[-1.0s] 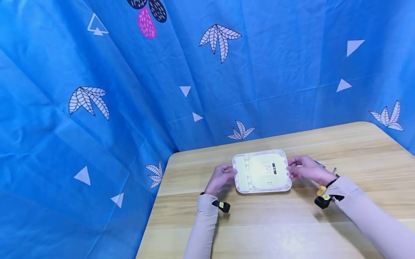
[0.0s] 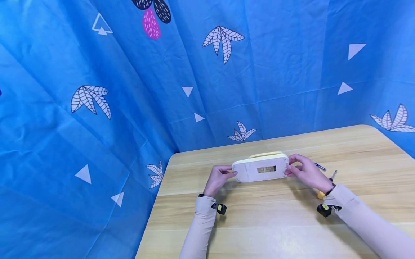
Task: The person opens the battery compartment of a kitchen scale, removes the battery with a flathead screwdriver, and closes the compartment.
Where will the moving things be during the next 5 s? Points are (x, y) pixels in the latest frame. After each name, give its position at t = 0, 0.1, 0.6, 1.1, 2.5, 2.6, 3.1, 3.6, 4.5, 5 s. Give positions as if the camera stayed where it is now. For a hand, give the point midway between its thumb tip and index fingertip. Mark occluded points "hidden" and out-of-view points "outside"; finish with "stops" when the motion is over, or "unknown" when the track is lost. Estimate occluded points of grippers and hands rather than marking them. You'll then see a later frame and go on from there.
white and yellow kitchen scale: (261, 168) (261, 168) (260, 170) (261, 175) (262, 181) (262, 181) (262, 181) (262, 182) (261, 184) (259, 187)
left hand: (235, 171) (235, 172) (231, 174) (234, 176) (236, 181) (235, 180) (233, 174) (238, 168) (240, 175) (240, 184)
right hand: (286, 167) (285, 167) (283, 171) (285, 176) (287, 183) (287, 183) (288, 188) (285, 190) (284, 189) (284, 183)

